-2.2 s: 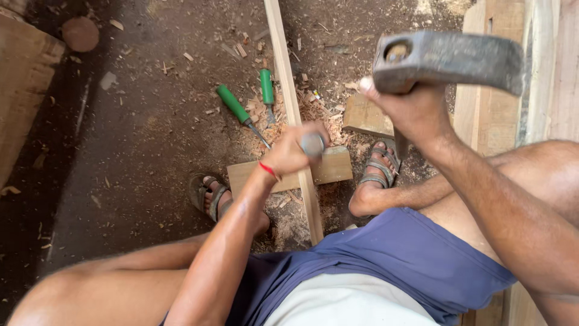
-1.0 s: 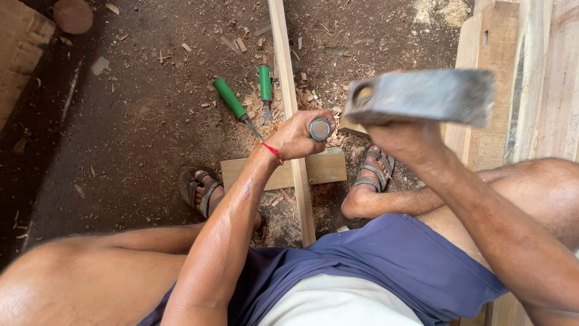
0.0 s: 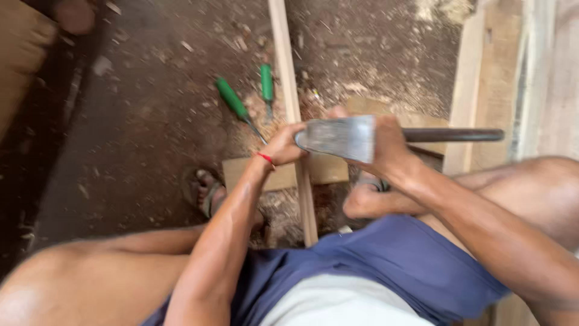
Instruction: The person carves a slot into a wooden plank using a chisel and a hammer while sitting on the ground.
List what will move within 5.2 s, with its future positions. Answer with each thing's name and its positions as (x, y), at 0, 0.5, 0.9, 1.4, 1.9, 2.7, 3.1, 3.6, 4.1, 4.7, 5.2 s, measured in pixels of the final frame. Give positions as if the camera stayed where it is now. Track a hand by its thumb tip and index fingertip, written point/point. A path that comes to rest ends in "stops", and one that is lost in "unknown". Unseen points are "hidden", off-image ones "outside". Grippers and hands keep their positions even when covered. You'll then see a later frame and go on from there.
adze-style hammer with wooden handle: (351, 138) (392, 92) (387, 105) (339, 130) (334, 133) (439, 69) (437, 72) (433, 76) (432, 76) (428, 80) (380, 97)
wide-blade green-handled chisel: (299, 139) (307, 128) (307, 135) hidden hidden (279, 131) (277, 139) (280, 140) stops
left hand: (304, 153)/(315, 131) (316, 143)/(322, 125) (314, 149)/(323, 131) (313, 155)/(325, 132) (312, 152)/(317, 129) (299, 136)/(288, 122) (296, 146)/(286, 137) (294, 148)/(289, 140) (295, 150)/(290, 141) (295, 147)/(290, 138) (298, 148)/(296, 140)
right hand: (329, 143)/(332, 132) (346, 119)/(354, 98) (343, 128)/(342, 108) (333, 134)/(323, 116) (320, 127)/(325, 127) (388, 71)/(396, 64) (382, 75)/(390, 69) (374, 81)/(382, 77) (372, 81)/(380, 78) (366, 86)/(375, 83) (341, 117)/(341, 111)

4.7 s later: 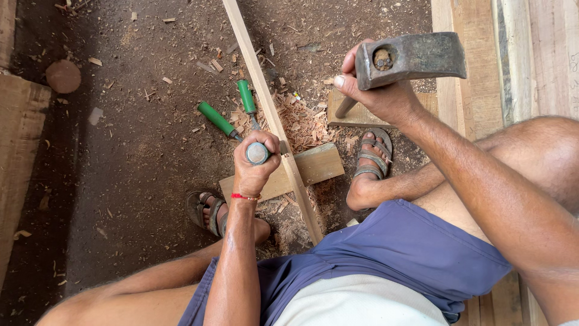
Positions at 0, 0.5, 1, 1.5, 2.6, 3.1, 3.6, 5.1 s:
adze-style hammer with wooden handle: (403, 62) (349, 96) (313, 150) (289, 153) (295, 149) (310, 130) (364, 99) (362, 114)
wide-blade green-handled chisel: (262, 152) (265, 154) hidden hidden hidden (277, 158) (274, 149) (257, 152)
left hand: (280, 157)/(271, 150) (284, 157)/(278, 151) (295, 150)/(284, 141) (298, 152)/(291, 135) (300, 151)/(297, 138) (296, 158)/(292, 145) (290, 156)/(288, 148) (275, 159)/(266, 149)
right hand: (336, 83)/(346, 77) (312, 126)/(310, 119) (298, 139)/(296, 130) (308, 144)/(293, 138) (311, 142)/(305, 141) (307, 132)/(301, 124) (311, 113)/(324, 108) (307, 130)/(320, 130)

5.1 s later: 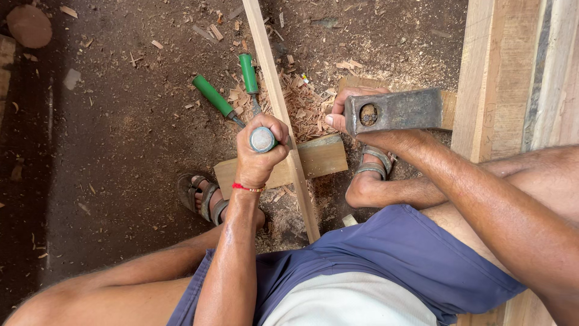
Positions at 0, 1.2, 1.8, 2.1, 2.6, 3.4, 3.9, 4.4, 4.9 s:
adze-style hammer with wooden handle: (391, 110) (323, 160) (321, 150) (327, 104) (451, 51) (410, 86) (353, 129) (313, 145) (328, 140)
wide-blade green-handled chisel: (266, 140) hidden hidden (278, 130) (249, 144) (271, 146) (273, 144) (276, 140) (265, 142)
left hand: (286, 149)/(278, 138) (310, 156)/(303, 139) (307, 154)/(304, 135) (296, 138)/(290, 127) (270, 141)/(251, 135) (289, 154)/(284, 145) (306, 149)/(294, 138) (305, 135)/(299, 125) (294, 121)/(295, 114)
right hand: (326, 122)/(340, 123) (312, 157)/(326, 147) (320, 145)/(320, 131) (321, 121)/(317, 104) (351, 92)/(370, 93) (337, 125)/(343, 99) (330, 152)/(316, 145) (314, 152)/(306, 139) (316, 138)/(321, 136)

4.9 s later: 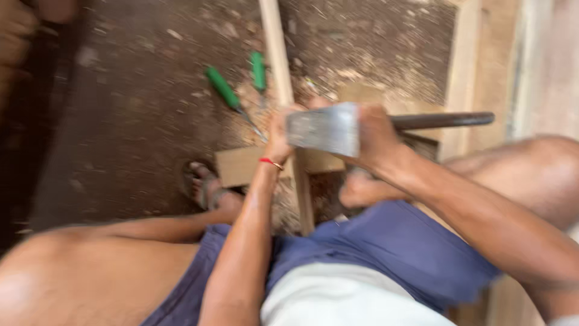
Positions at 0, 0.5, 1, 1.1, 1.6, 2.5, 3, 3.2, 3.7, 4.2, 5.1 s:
adze-style hammer with wooden handle: (337, 129) (406, 83) (402, 84) (397, 87) (331, 137) (417, 108) (387, 107) (367, 133) (339, 141) (402, 105) (407, 93)
wide-blade green-handled chisel: (282, 124) (273, 121) (287, 128) (287, 129) (295, 137) (273, 110) (293, 122) (298, 128) (299, 139) (269, 82) (219, 107)
left hand: (303, 122)/(305, 116) (291, 128)/(284, 117) (298, 145)/(296, 132) (299, 146)/(297, 133) (318, 145)/(314, 124) (286, 118)/(279, 107) (306, 140)/(303, 128) (318, 145)/(312, 131) (324, 153)/(318, 142) (282, 88)/(269, 71) (243, 103)/(219, 95)
right hand: (326, 128)/(331, 125) (344, 117)/(356, 96) (344, 120)/(355, 103) (343, 122)/(352, 105) (326, 127)/(325, 123) (349, 113)/(360, 97) (342, 130)/(346, 109) (334, 137)/(338, 123) (328, 145)/(328, 128) (344, 110)/(354, 100) (364, 92)/(367, 90)

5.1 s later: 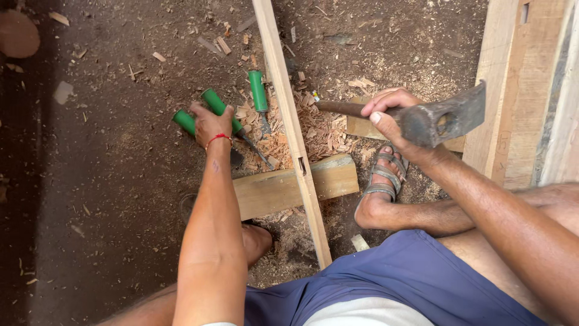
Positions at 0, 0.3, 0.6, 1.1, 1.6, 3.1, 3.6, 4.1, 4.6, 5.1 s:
adze-style hammer with wooden handle: (430, 120) (424, 121) (415, 105) (408, 111) (410, 107) (331, 202) (530, 155) (510, 153) (483, 156) (412, 205)
wide-blade green-handled chisel: (201, 134) (202, 146) stops
narrow-blade green-handled chisel: (235, 127) (230, 126) (265, 170) (279, 202) (267, 195) hidden (277, 190) (279, 178) (305, 186) (315, 199)
left hand: (229, 110)/(199, 105) (228, 105)/(215, 97) (277, 141)/(261, 140) (310, 179)/(289, 179) (291, 175)/(275, 178) (324, 179)/(317, 167) (312, 176)/(294, 176) (305, 171)/(291, 172) (328, 183)/(317, 179) (337, 203)/(332, 180)
right hand: (373, 118)/(377, 114) (367, 124)/(369, 118) (357, 117)/(359, 111) (350, 124)/(353, 114) (352, 121)/(354, 112) (339, 189)/(338, 181) (421, 164)/(449, 155) (416, 170)/(436, 164) (386, 172)/(397, 155) (361, 190)/(358, 177)

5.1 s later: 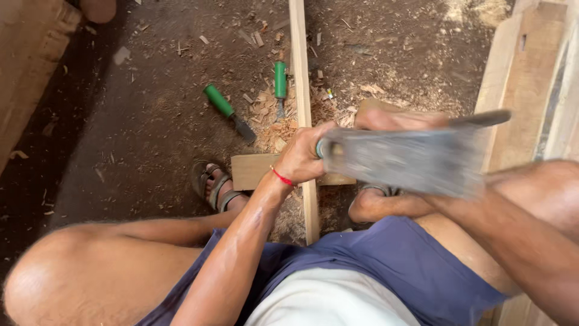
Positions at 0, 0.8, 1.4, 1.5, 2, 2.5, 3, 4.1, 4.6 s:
adze-style hammer with wooden handle: (403, 158) (467, 88) (458, 67) (450, 70) (424, 89) (364, 137) (342, 134) (427, 125) (393, 151)
narrow-blade green-handled chisel: (321, 148) (305, 115) (286, 128) (283, 128) (287, 133) (298, 128) (307, 136) (319, 136) (327, 135)
left hand: (339, 161)/(337, 142) (322, 121)/(315, 96) (295, 136)/(285, 120) (293, 137)/(281, 121) (305, 142)/(293, 131) (334, 130)/(328, 122) (328, 144)/(320, 119) (333, 146)/(330, 135) (355, 156)/(350, 122)
right hand: (361, 144)/(360, 130) (389, 116)/(406, 90) (387, 112)/(403, 88) (381, 112)/(397, 87) (366, 127)/(376, 103) (350, 130)/(355, 128) (359, 127)/(355, 123) (385, 140)/(388, 117) (363, 152)/(372, 135)

